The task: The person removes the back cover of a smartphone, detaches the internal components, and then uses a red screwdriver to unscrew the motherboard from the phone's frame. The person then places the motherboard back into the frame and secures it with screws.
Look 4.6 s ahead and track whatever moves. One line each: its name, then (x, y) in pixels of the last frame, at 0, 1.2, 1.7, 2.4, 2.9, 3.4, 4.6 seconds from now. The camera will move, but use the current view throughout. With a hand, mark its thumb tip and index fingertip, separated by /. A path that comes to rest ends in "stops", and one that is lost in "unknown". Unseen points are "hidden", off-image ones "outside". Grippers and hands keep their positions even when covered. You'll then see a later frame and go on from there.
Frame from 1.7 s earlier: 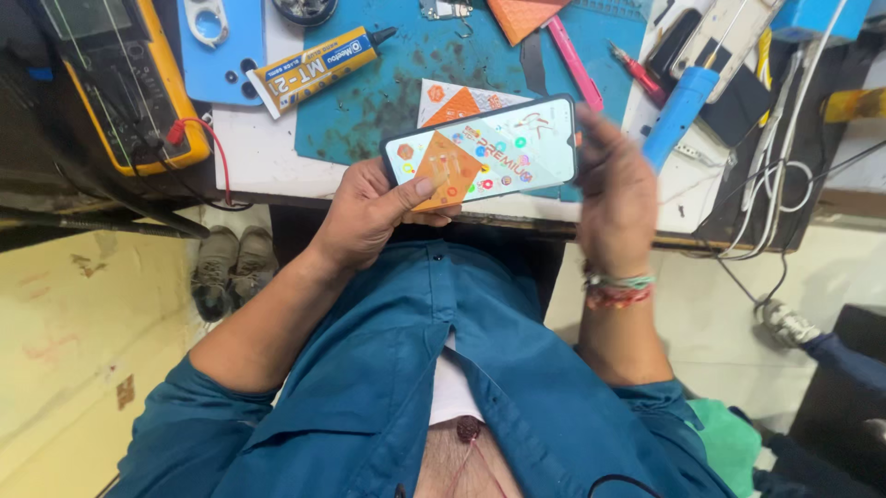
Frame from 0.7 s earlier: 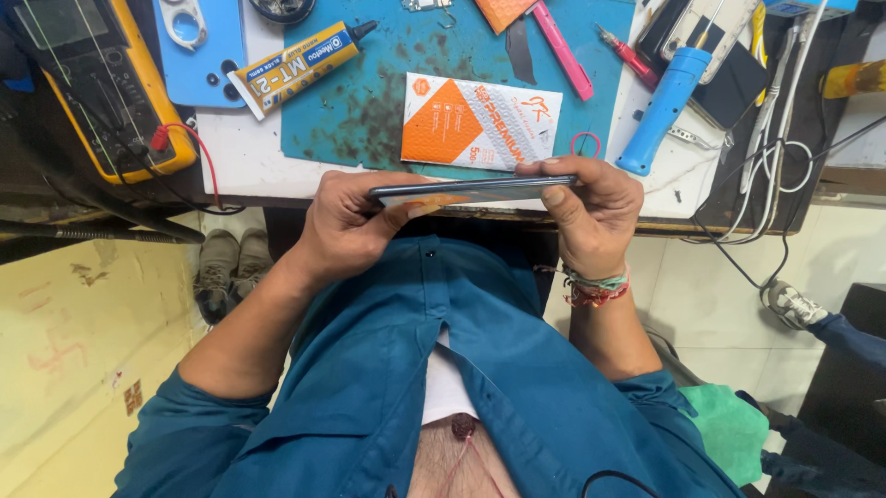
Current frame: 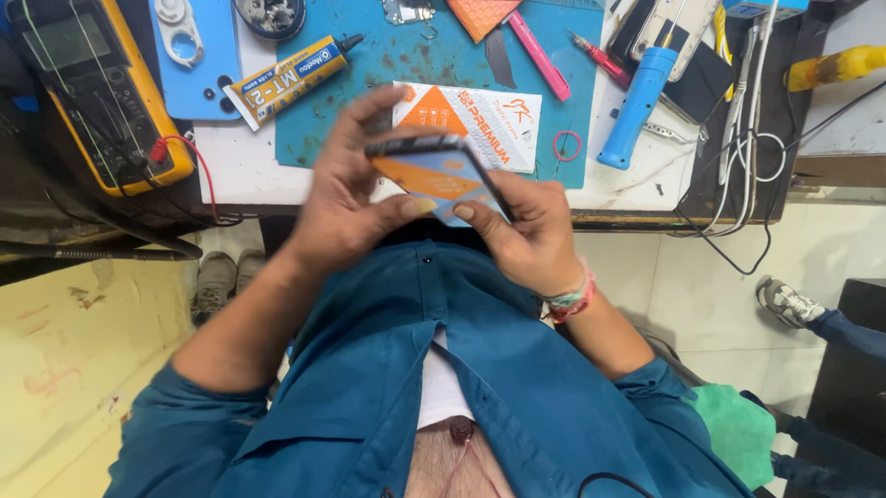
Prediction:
smartphone with orange and white screen film: (440, 177) (389, 146) (353, 142) (419, 144) (462, 175) (462, 158) (437, 135)
red rubber band: hidden hidden hidden hidden (564, 90) (506, 152) hidden
left hand: (420, 199)/(408, 125) (383, 146)/(383, 119) (346, 134)/(346, 102) (413, 128)/(425, 95) (446, 164)/(469, 137) (460, 155)/(475, 126) (438, 132)/(457, 87)
right hand: (460, 206)/(456, 180) (468, 80)/(469, 61) unknown

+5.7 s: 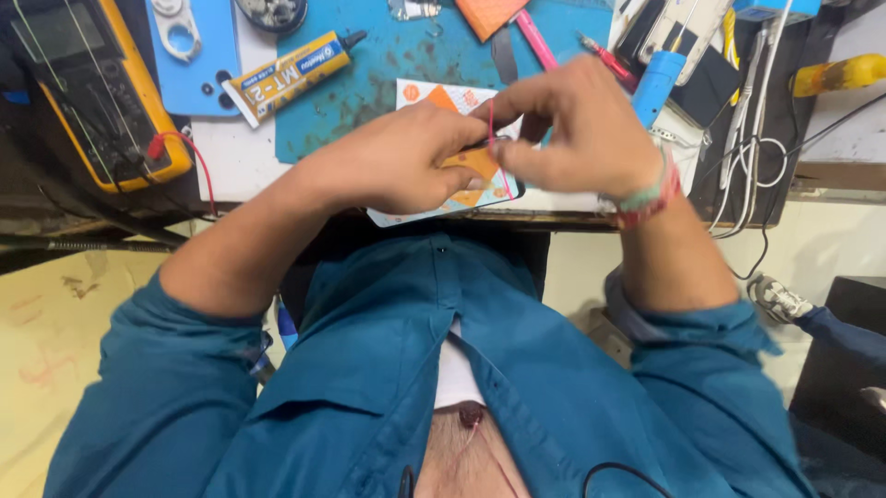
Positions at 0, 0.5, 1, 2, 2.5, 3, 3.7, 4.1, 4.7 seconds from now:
smartphone with orange and white screen film: (450, 183) (429, 126) (441, 144) (432, 149) (439, 168) (442, 193) (467, 220) (451, 208) (476, 146)
red rubber band: (494, 145) (374, 107) (378, 130) (370, 140) (368, 173) (361, 171) hidden hidden hidden
red rubber band: hidden hidden hidden (623, 171) (520, 173) (499, 193) (510, 146) (500, 155) (554, 119)
left hand: (455, 181)/(457, 161) (394, 123)/(404, 94) (410, 171)/(429, 153) (480, 182)/(476, 124) (455, 175)/(472, 147) (478, 210)/(478, 188) (495, 229)/(534, 202) (470, 186)/(483, 158) (484, 137)/(487, 116)

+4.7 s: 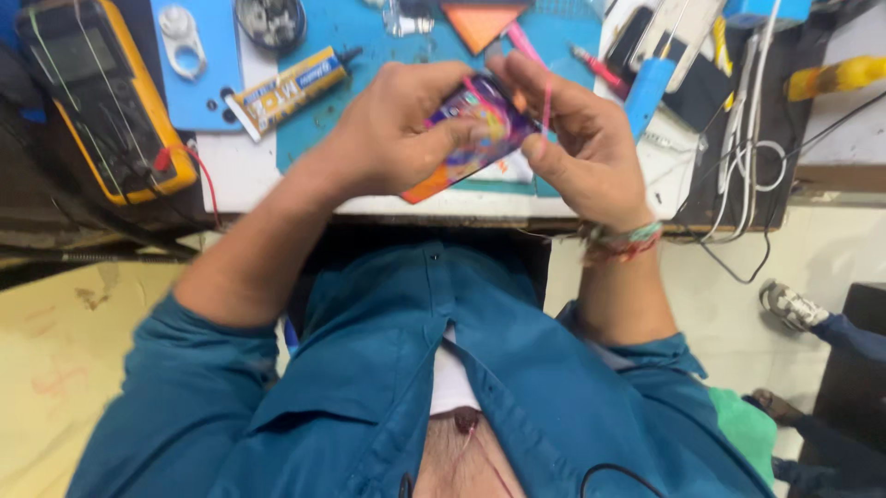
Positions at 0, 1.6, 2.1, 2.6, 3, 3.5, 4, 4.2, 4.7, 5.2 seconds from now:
black phone display panel: outside outside outside outside outside (439, 108) (455, 132) (447, 136) (407, 114) (345, 117)
phone chassis with motherboard: hidden hidden hidden hidden hidden (453, 120) (451, 130) (450, 132) (448, 141) (422, 137)
red rubber band: (543, 108) (436, 55) hidden hidden hidden hidden hidden hidden hidden hidden
left hand: (475, 129)/(478, 108) (386, 65)/(407, 16) (366, 148)/(380, 138) (397, 150)/(398, 126) (402, 150)/(400, 123) (436, 129)/(443, 100) (478, 136)/(483, 91) (462, 173)/(471, 91) (428, 173)/(394, 67) (395, 183)/(339, 74)
right hand: (523, 147)/(514, 61) (492, 111)/(467, 101) unknown

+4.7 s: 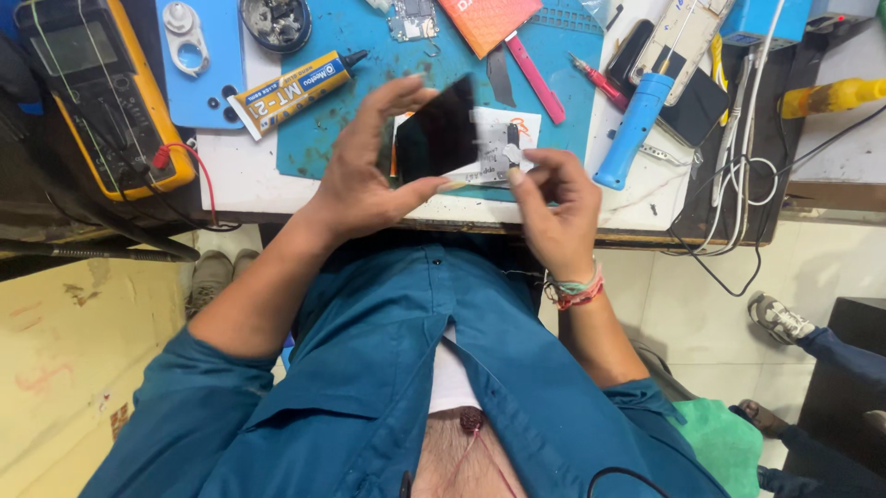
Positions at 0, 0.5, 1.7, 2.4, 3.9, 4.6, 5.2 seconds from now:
black phone display panel: (436, 134) (385, 138) (477, 14) (477, 28) stops
phone chassis with motherboard: (464, 156) (440, 152) (447, 154) (458, 153) (473, 170) stops
left hand: (445, 187)/(418, 84) (412, 196)/(364, 90) (501, 107)/(493, 11) (418, 140)/(477, 118) (441, 169)/(481, 135) (443, 166)/(487, 141) (437, 161)/(488, 147)
right hand: (516, 172)/(526, 155) (433, 149)/(439, 135) (550, 171)/(556, 168) (502, 160)/(512, 148) (528, 136)/(529, 112) (511, 135)/(502, 133) (514, 136)/(498, 140)

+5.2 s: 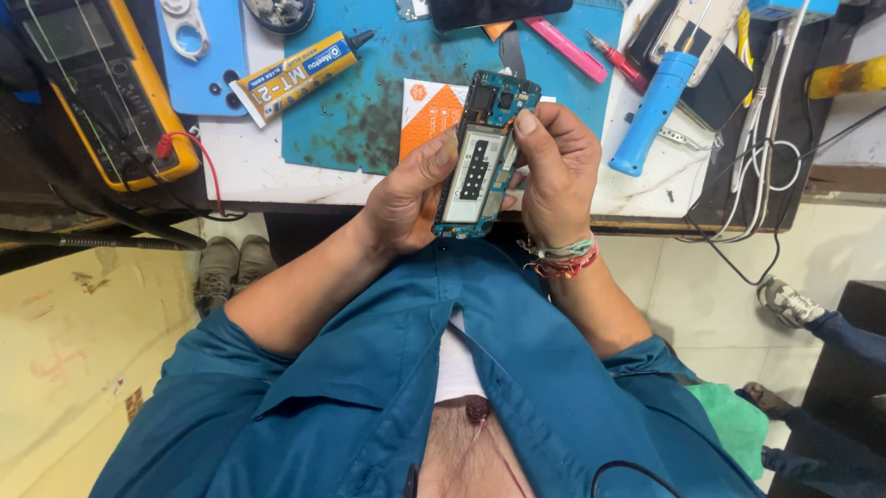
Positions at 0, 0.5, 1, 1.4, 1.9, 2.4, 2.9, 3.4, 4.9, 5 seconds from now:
phone chassis with motherboard: (485, 156) (458, 134) (457, 128) (466, 156) (533, 134) (469, 121) (473, 135) (473, 135) (495, 86) (454, 89)
gold phone back housing: (695, 30) (695, 30) (695, 30) (695, 30) (695, 30) (695, 30) (695, 30) (702, 7) (356, 99) (363, 99)
blue rotary glue remover tool: (652, 113) (652, 113) (652, 113) (652, 113) (652, 113) (652, 113) (644, 116) (567, 103) stops
left hand: (449, 144)/(501, 128) (411, 125)/(481, 102) (426, 149)/(462, 90) (434, 191)/(482, 134) (415, 107)/(423, 84) (392, 118)/(381, 87) (412, 131)/(394, 97) (422, 133)/(405, 103) (289, 76)/(386, 38) (299, 79)/(390, 38)
right hand: (530, 116)/(512, 121) (556, 137)/(531, 142) (553, 151)/(489, 170) (539, 151)/(461, 172) (578, 170)/(530, 136) (480, 170)/(496, 123) (642, 75)/(699, 58) (642, 29)/(711, 12) (475, 130)/(512, 60) (442, 134)/(480, 63)

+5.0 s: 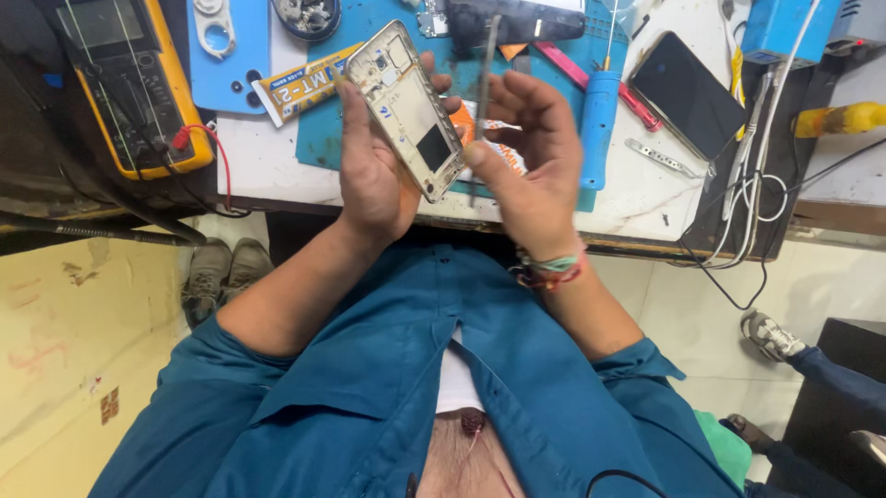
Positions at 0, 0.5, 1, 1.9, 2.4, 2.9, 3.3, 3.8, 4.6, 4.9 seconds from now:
phone chassis with motherboard: (483, 108) (431, 109) (421, 104) (469, 160) (483, 147) (476, 151) (475, 131) (476, 151) (484, 133) (486, 149)
gold phone back housing: (407, 111) (422, 109) (420, 106) (470, 155) (486, 141) (476, 148) (474, 129) (476, 152) (484, 134) (486, 150)
left hand: (337, 87)/(424, 56) (366, 99)/(441, 72) (425, 82)/(448, 39) (462, 135)/(475, 117) (478, 140)/(487, 101) (470, 145)/(487, 108) (466, 115)/(483, 98) (496, 123)/(515, 102) (457, 159)/(469, 131) (462, 210)/(467, 203)
right hand: (469, 150)/(509, 86) (415, 163)/(471, 104) (481, 160)/(462, 154) (504, 153)/(506, 117) (511, 133)/(514, 118) (505, 116)/(521, 86) (507, 139)/(512, 137) (686, 137)/(695, 147) (647, 134)/(659, 127) (651, 131)/(663, 127)

